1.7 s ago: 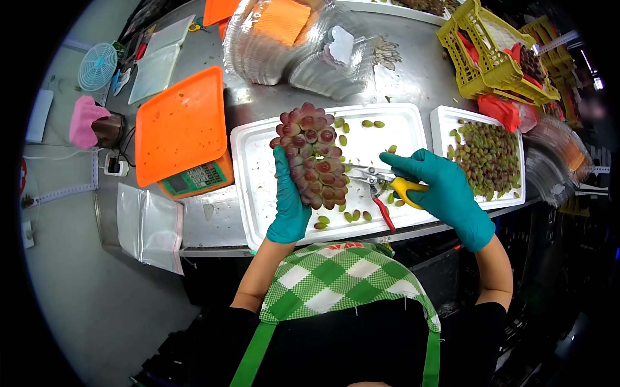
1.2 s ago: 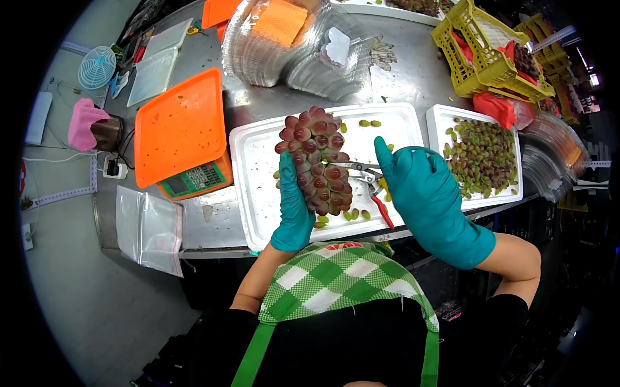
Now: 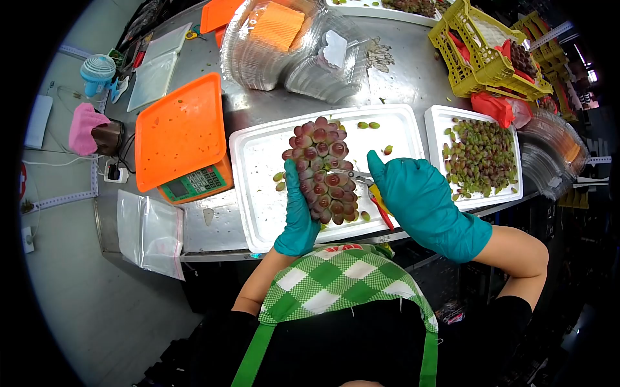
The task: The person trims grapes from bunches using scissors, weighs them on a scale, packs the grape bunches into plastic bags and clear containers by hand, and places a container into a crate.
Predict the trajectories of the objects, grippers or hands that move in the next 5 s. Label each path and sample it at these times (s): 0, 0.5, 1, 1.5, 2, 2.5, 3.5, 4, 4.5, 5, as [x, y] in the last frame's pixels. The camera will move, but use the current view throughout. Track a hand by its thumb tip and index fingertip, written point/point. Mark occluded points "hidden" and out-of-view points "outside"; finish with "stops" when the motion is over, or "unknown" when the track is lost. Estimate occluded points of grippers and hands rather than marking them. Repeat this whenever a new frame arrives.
large bunch of red grapes: hidden [323, 171] [323, 172] [321, 168] [324, 169] [318, 166] [340, 169] [323, 171] [304, 165] [319, 152]
scissors with yellow and teal handles: [369, 181] [372, 184] [373, 187] [372, 182] [380, 187] [383, 185] [378, 156] [370, 153] [356, 168] [359, 162]
right hand: [396, 180]/[375, 152] [393, 190]/[380, 161] [381, 205]/[380, 169] [391, 194]/[375, 159] [389, 203]/[386, 170] [394, 202]/[392, 164] [367, 163]/[361, 149] [359, 165]/[354, 140] [339, 189]/[352, 146] [345, 176]/[360, 136]

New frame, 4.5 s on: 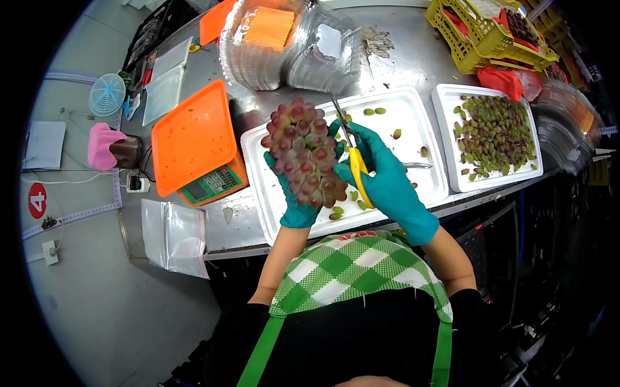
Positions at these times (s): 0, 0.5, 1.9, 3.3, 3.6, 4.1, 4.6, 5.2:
large bunch of red grapes: [303, 153] [317, 139] [288, 142] [296, 145] [298, 144] [285, 150] [286, 150] [317, 153]
scissors with yellow and teal handles: [352, 150] [356, 144] [376, 172] [361, 193] [360, 189] [397, 170] [399, 171] [360, 151]
left hand: [276, 150]/[303, 124] [283, 139]/[312, 116] [253, 146]/[288, 118] [260, 155]/[284, 123] [260, 153]/[287, 122] [268, 149]/[298, 125] [279, 150]/[303, 128] [286, 162]/[306, 143]
right hand: [337, 172]/[347, 129] [343, 159]/[353, 119] [396, 180]/[370, 139] [357, 213]/[377, 206] [355, 203]/[375, 202] [403, 181]/[409, 163] [403, 186]/[407, 169] [348, 176]/[358, 132]

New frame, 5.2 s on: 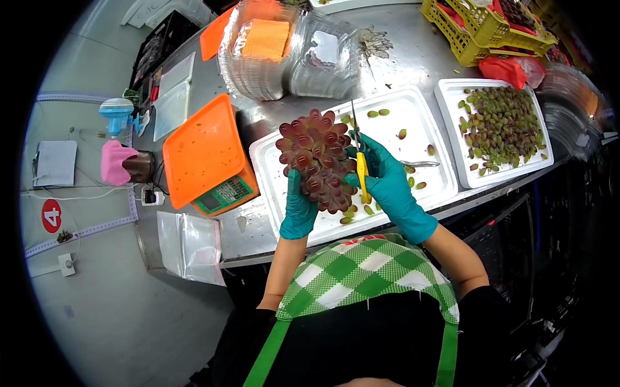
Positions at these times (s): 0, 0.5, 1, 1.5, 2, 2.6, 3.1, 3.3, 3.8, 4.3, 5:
large bunch of red grapes: [318, 160] [331, 162] [360, 165] [344, 162] [323, 179] [330, 187] [327, 183] [327, 186] [332, 188] [330, 189] [335, 190]
scissors with yellow and teal handles: [359, 155] [373, 150] [396, 165] [381, 144] [362, 139] [335, 131] [383, 161] [379, 154] [369, 158] [383, 160] [397, 171]
left hand: [288, 170]/[308, 150] [339, 198]/[303, 135] [331, 158]/[326, 132] [303, 172]/[337, 147] [299, 163]/[327, 150] [298, 168]/[331, 154] [298, 165]/[323, 157] [302, 168]/[329, 158] [301, 167]/[333, 162] [299, 168]/[332, 162] [303, 175]/[331, 163]
right hand: [348, 180]/[356, 136] [358, 178]/[365, 135] [393, 157]/[370, 146] [372, 160]/[367, 138] [353, 162]/[357, 109] [326, 144]/[326, 120] [406, 158]/[373, 134] [406, 141]/[364, 127] [391, 146]/[355, 134] [402, 159]/[374, 142] [412, 179]/[392, 159]

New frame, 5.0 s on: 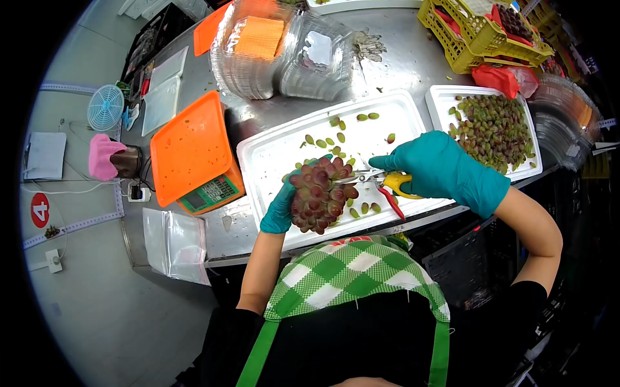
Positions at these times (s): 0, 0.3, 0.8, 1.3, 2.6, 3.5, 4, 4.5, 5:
large bunch of red grapes: [322, 193] [314, 190] [316, 164] [353, 155] [325, 180] hidden hidden [307, 186] [309, 187]
scissors with yellow and teal handles: [385, 177] [395, 157] [382, 170] [389, 166] [389, 166] [389, 166] [380, 158] [365, 162] [342, 182]
left hand: [290, 177]/[318, 166] [282, 171]/[314, 161] [283, 156]/[311, 142] [338, 158]/[320, 121] [290, 181]/[319, 158] unknown
right hand: [400, 185]/[380, 165] [399, 171]/[386, 147] [385, 180]/[386, 152] [388, 150]/[360, 135] [332, 174]/[337, 147] [387, 202]/[403, 157] [383, 168]/[392, 146] [401, 182]/[377, 142] [396, 178]/[358, 156]

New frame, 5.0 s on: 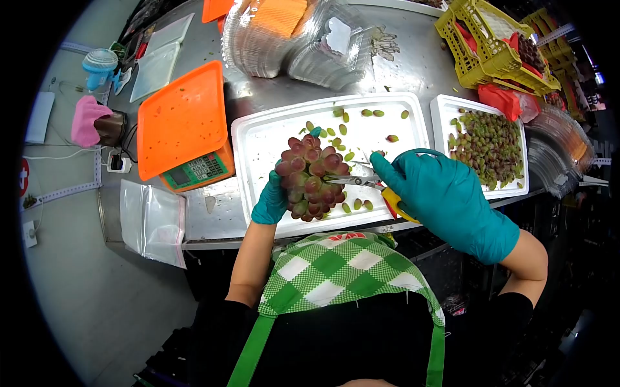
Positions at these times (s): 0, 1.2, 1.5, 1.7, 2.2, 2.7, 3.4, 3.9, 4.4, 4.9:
large bunch of red grapes: [311, 177] [316, 178] [317, 178] [316, 178] [318, 176] [309, 174] [352, 147] [369, 159] [370, 153] [306, 193]
scissors with yellow and teal handles: [381, 183] [381, 184] [383, 187] [387, 188] [385, 183] [394, 167] [392, 174] stops
right hand: [413, 183]/[381, 155] [398, 187]/[393, 169] [401, 193]/[391, 170] [410, 198]/[399, 178] [402, 200]/[396, 167] [402, 186]/[405, 146] [389, 138]/[371, 120] [387, 145]/[358, 137] [401, 145]/[374, 132] [305, 255]/[374, 175]

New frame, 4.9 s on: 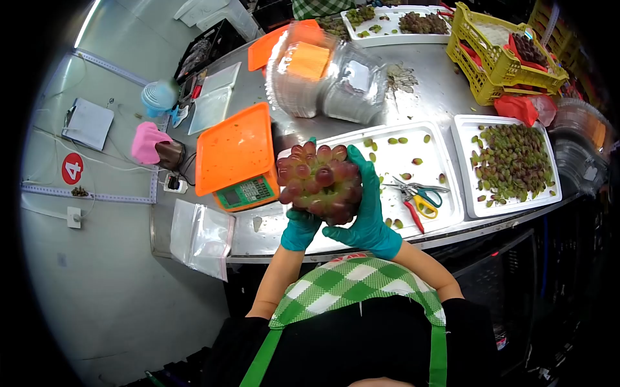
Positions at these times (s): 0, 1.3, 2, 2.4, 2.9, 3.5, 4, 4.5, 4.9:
large bunch of red grapes: [321, 182] [241, 192] [244, 158] [244, 159] [226, 177] [209, 177] [207, 180] [225, 183] [241, 185]
left hand: [324, 184]/[323, 151] [238, 178]/[261, 162] [221, 162]/[237, 147] [247, 195]/[232, 158] [202, 178]/[224, 159] [186, 186]/[206, 160] [189, 187]/[206, 163] [206, 182]/[225, 160] [219, 179]/[241, 157]
right hand: [318, 231]/[361, 156] [240, 170]/[236, 159] [263, 132]/[247, 134] [239, 161]/[236, 140] [235, 151]/[225, 151] [218, 212]/[223, 198] [223, 202]/[230, 191] [239, 201]/[246, 198] [255, 203]/[263, 204]

